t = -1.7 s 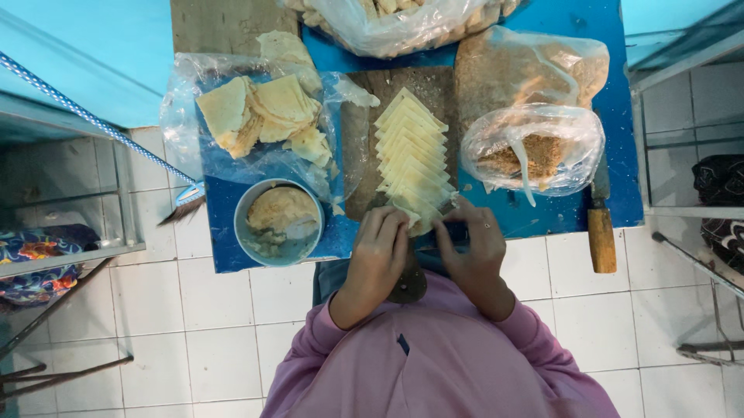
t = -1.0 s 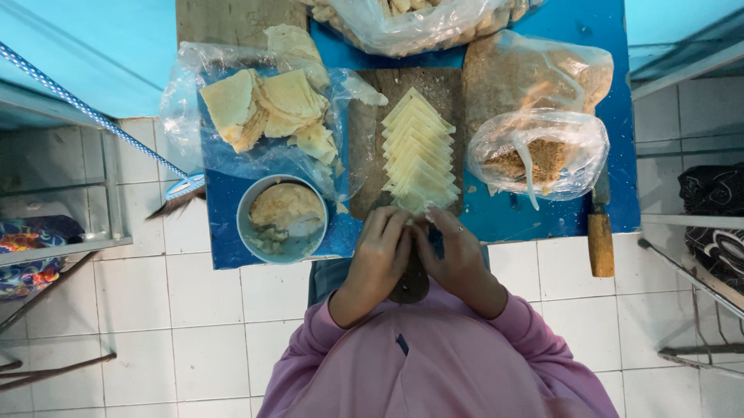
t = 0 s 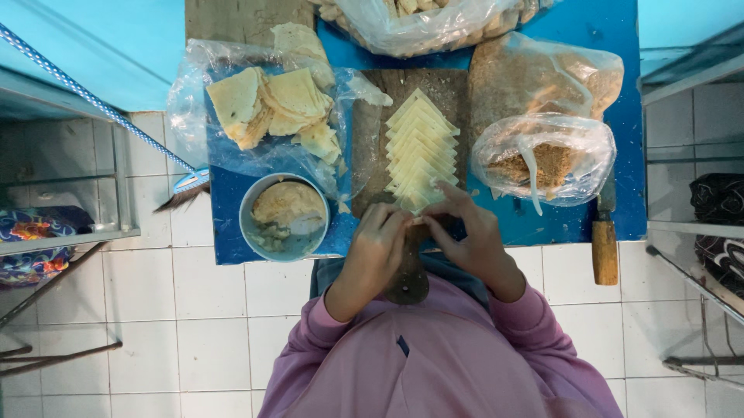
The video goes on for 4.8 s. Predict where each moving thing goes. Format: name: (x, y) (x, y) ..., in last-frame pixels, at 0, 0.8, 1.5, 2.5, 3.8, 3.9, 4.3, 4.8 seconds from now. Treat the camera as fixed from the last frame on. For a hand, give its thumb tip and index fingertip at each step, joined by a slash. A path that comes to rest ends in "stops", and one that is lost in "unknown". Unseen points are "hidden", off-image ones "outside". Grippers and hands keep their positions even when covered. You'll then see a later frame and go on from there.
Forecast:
white plastic spoon: (532, 173) (532, 173) (532, 173) (532, 173) (537, 170) (543, 166) (552, 158) (554, 162)
pale yellow spring roll wrapper: (416, 216) (416, 207) (412, 209) (418, 198) hidden hidden hidden hidden
pale yellow spring roll wrapper: hidden hidden hidden hidden (423, 197) (423, 196) (415, 209) (413, 211)
left hand: (404, 227)/(409, 216) (409, 228)/(412, 209) (403, 213)/(407, 201) (417, 213)/(405, 177) (401, 198)/(396, 194) (402, 202)/(397, 196) (394, 217)/(393, 210) (391, 216)/(388, 203)
right hand: (426, 220)/(438, 184) (429, 214)/(423, 178) (427, 209)/(414, 178) (431, 206)/(450, 153) (544, 187)/(564, 169) (552, 177)/(570, 165) (556, 165)/(592, 151) (587, 170)/(617, 152)

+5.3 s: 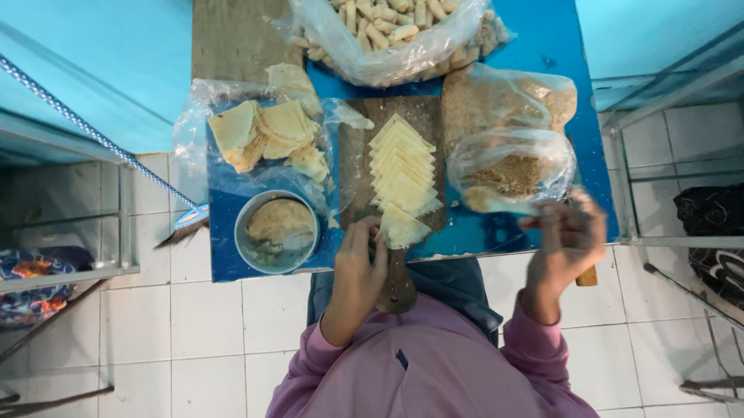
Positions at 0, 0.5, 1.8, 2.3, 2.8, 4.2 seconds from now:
white plastic spoon: (506, 204) (417, 230) (503, 180) stops
pale yellow spring roll wrapper: (402, 228) (401, 228) (405, 226) (403, 226) (398, 225) (395, 214)
left hand: (382, 237)/(380, 222) (383, 236)/(378, 219) (393, 240)/(393, 228) (394, 241)/(394, 221) (398, 252)/(398, 234) (389, 241)/(395, 226)
right hand: (550, 207)/(572, 189) (463, 243)/(468, 237) (425, 232)/(439, 200) (405, 242)/(416, 216) (415, 247)/(404, 225) (408, 228)/(394, 201)

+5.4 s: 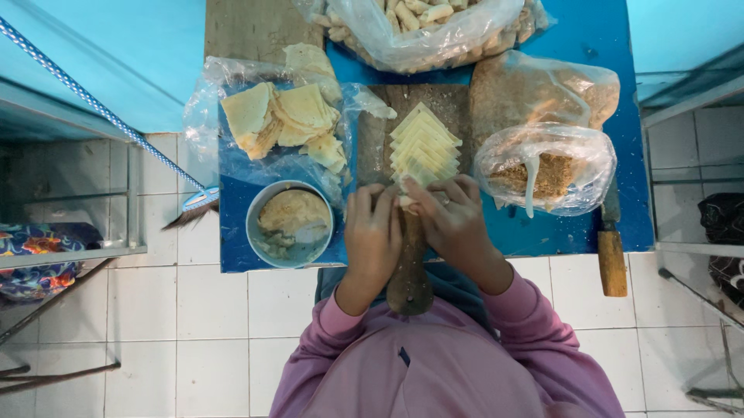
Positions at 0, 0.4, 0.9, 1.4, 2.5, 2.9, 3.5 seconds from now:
white plastic spoon: (531, 180) (531, 180) (531, 180) (531, 180) (558, 175) (559, 171) (485, 214)
pale yellow spring roll wrapper: hidden hidden (430, 196) (430, 196) (422, 221) stops
left hand: (394, 202)/(393, 190) (424, 225)/(409, 194) (424, 226)/(404, 189) (405, 207)/(399, 199) (400, 228)/(394, 212) (402, 231)/(397, 211) (399, 232)/(392, 207)
right hand: (415, 206)/(409, 177) (429, 221)/(434, 170) (511, 165)/(583, 98) (514, 227)/(535, 184) (584, 182)/(609, 163) (591, 172)/(623, 156) (533, 210)/(556, 188)

